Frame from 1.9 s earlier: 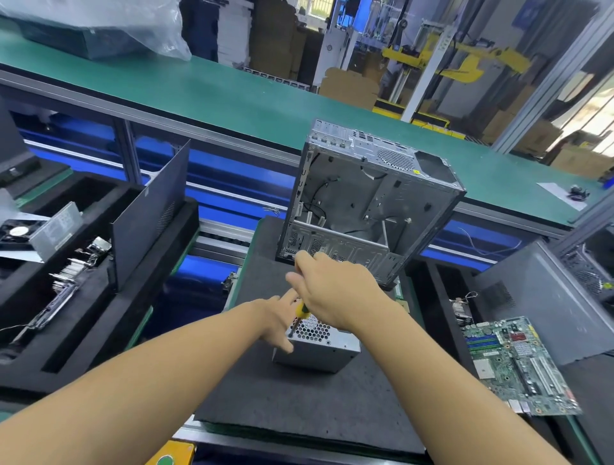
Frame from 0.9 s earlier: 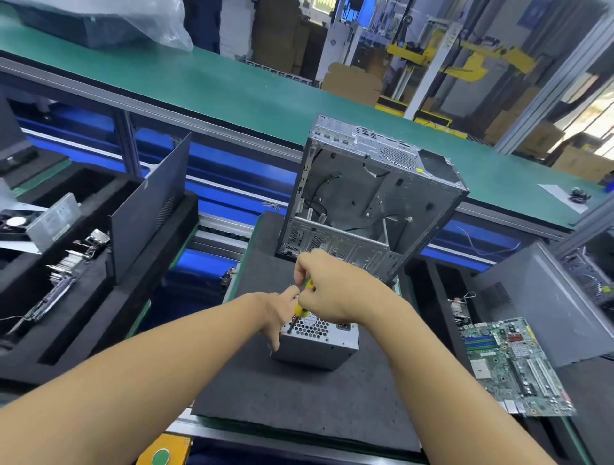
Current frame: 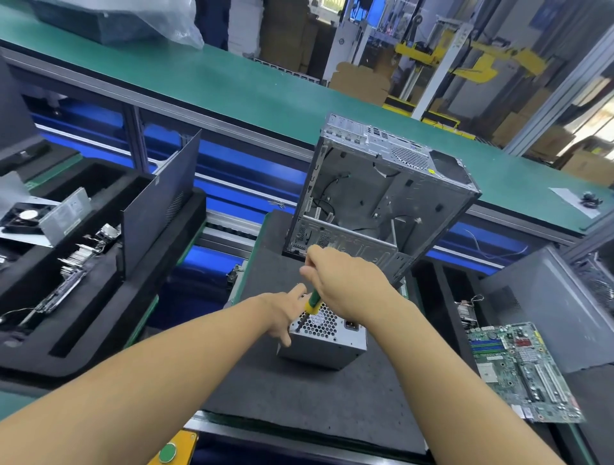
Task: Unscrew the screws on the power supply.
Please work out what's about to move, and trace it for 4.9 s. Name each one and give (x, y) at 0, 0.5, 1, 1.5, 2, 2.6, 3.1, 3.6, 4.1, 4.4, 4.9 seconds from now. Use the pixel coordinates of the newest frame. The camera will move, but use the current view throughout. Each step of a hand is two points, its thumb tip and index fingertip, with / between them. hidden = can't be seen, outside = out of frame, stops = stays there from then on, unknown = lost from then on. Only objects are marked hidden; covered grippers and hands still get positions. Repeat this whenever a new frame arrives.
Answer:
left hand: (289, 342)/(302, 304) (294, 340)/(283, 319) (292, 340)/(282, 320) (293, 341)/(295, 304) (291, 341)/(283, 321) (291, 341)/(302, 301) (293, 340)/(301, 297) (294, 339)/(290, 312) (293, 338)/(281, 320) (293, 340)/(281, 320) (297, 348)/(306, 305)
right hand: (303, 264)/(313, 271) (301, 274)/(309, 272) (309, 286)/(302, 271) (306, 268)/(302, 263) (303, 259)/(313, 264) (304, 261)/(310, 264) (302, 259)/(319, 267) (295, 274)/(311, 265) (306, 286)/(304, 271) (307, 267)/(307, 266) (305, 267)/(312, 266)

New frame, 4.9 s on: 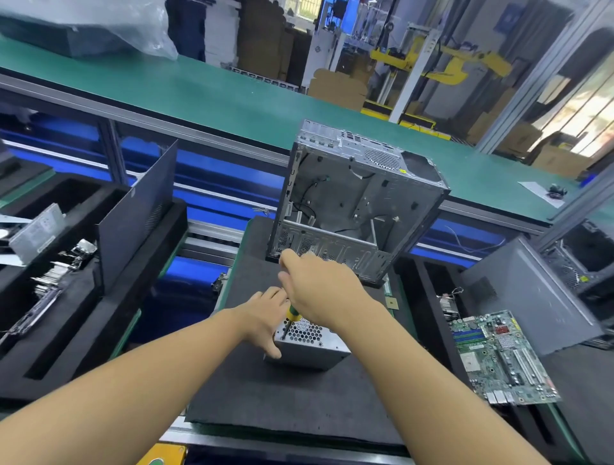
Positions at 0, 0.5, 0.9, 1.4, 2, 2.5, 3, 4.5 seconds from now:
left hand: (283, 350)/(290, 307) (279, 335)/(288, 324) (281, 337)/(287, 319) (283, 337)/(289, 315) (283, 337)/(288, 328) (284, 337)/(288, 330) stops
right hand: (283, 269)/(290, 268) (276, 287)/(282, 271) (284, 293)/(275, 273) (285, 286)/(278, 265) (286, 287)/(279, 267) (285, 277)/(280, 262) (288, 289)/(279, 273) (283, 305)/(276, 298)

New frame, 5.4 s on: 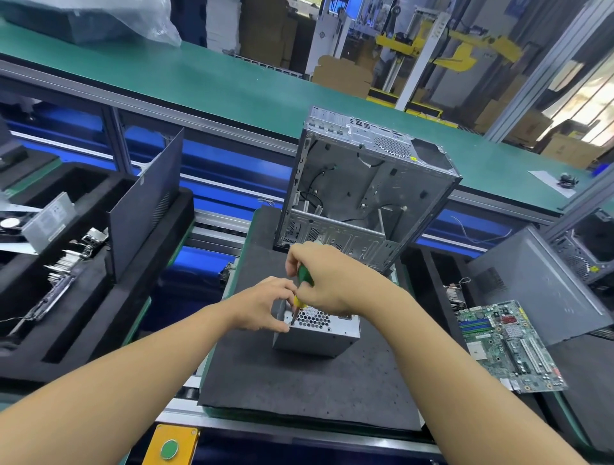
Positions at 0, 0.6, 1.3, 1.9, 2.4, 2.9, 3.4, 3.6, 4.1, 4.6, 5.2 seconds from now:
green and yellow screwdriver: (300, 290) (301, 291) (303, 295) (305, 299) (305, 298) (304, 299) (307, 297) (309, 298) (309, 296) (309, 291) (351, 256)
left hand: (290, 324)/(297, 304) (290, 326)/(293, 313) (293, 327)/(293, 318) (293, 329)/(295, 318) (293, 329)/(293, 322) (292, 328)/(293, 321) (295, 325)/(293, 324) (296, 323)/(294, 321) (298, 323)/(291, 319) (298, 318)/(286, 314) (292, 289)/(299, 283)
right hand: (298, 284)/(291, 276) (295, 277)/(289, 267) (294, 276)/(298, 267) (289, 270)/(301, 263) (291, 277)/(305, 268) (293, 272)/(301, 263) (308, 269)/(303, 265) (309, 269)/(304, 266) (310, 266)/(304, 265) (310, 266)/(303, 267) (369, 235)/(368, 241)

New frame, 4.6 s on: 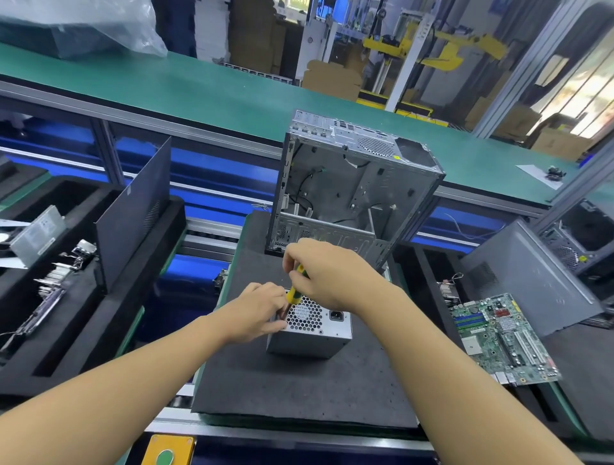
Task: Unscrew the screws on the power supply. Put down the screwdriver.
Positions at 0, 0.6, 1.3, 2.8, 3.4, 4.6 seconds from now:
green and yellow screwdriver: (295, 292) (345, 252) (428, 285) outside outside (378, 270)
left hand: (288, 320)/(276, 317) (282, 292)/(288, 285) (343, 290)/(345, 296) (450, 373)/(455, 381) (450, 350)/(450, 352) (345, 332)/(341, 288)
right hand: (294, 268)/(288, 269) (353, 235)/(352, 241) (383, 290)/(386, 298) (499, 370)/(488, 344) (477, 337)/(474, 311) (357, 314)/(357, 306)

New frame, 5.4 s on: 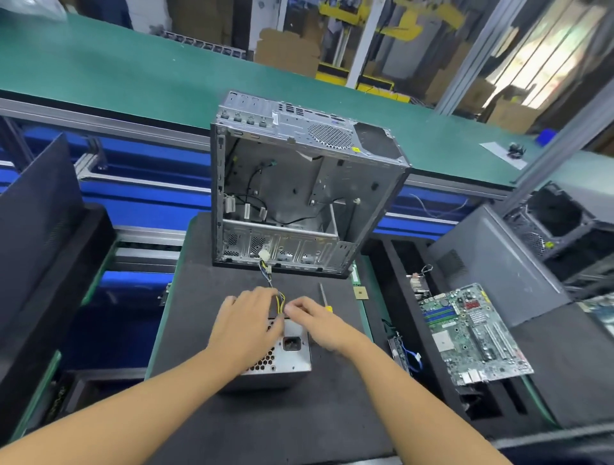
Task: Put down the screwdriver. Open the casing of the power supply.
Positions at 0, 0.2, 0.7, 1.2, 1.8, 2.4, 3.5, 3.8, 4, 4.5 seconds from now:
power supply unit: (273, 353) (267, 355) (263, 338) (255, 364) (253, 370) (251, 370) (254, 344) stops
grey metal power supply cover: hidden hidden (265, 301) (261, 325) (258, 334) (252, 338) (253, 309) (264, 282) (277, 274) (327, 285)
left hand: (283, 315)/(277, 295) (239, 304)/(208, 304) (235, 313)/(233, 330) (227, 338)/(243, 310) (232, 337)/(229, 314) (232, 339)/(238, 317) (240, 296)/(232, 301) (234, 269)/(243, 275) (242, 268)/(239, 252) (343, 254)/(340, 253)
right hand: (286, 301)/(284, 309) (288, 299)/(283, 326) (284, 310)/(283, 314) (278, 353)/(293, 312) (273, 360)/(291, 318) (246, 329)/(292, 290) (283, 303)/(284, 305) (293, 275)/(306, 275) (312, 270)/(310, 273) (344, 265)/(328, 269)

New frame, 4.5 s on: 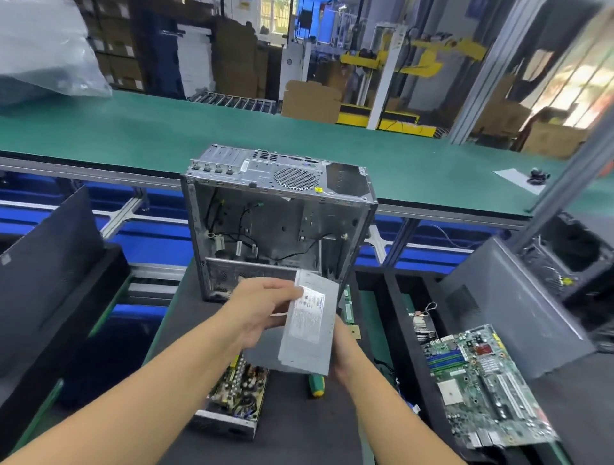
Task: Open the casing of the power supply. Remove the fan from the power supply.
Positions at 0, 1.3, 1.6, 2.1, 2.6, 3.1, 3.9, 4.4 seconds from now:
power supply unit: (235, 395) (235, 395) (235, 395) (235, 395) (235, 395) (229, 384) (237, 391) (230, 389)
grey metal power supply cover: (299, 324) (403, 347) (401, 360) (396, 360) (408, 357) stops
left hand: (300, 293)/(300, 292) (354, 334)/(355, 349) (380, 353)/(379, 354) (373, 354)/(377, 360) (305, 296)/(303, 313) (230, 353)/(228, 331) (208, 430)/(242, 354) (215, 400)/(244, 357)
right hand: (312, 304)/(298, 307) (442, 356)/(433, 336) (437, 362)/(429, 342) (432, 352)/(431, 342) (340, 303)/(338, 295) (253, 339)/(251, 334) (255, 371)/(244, 345) (258, 379)/(246, 345)

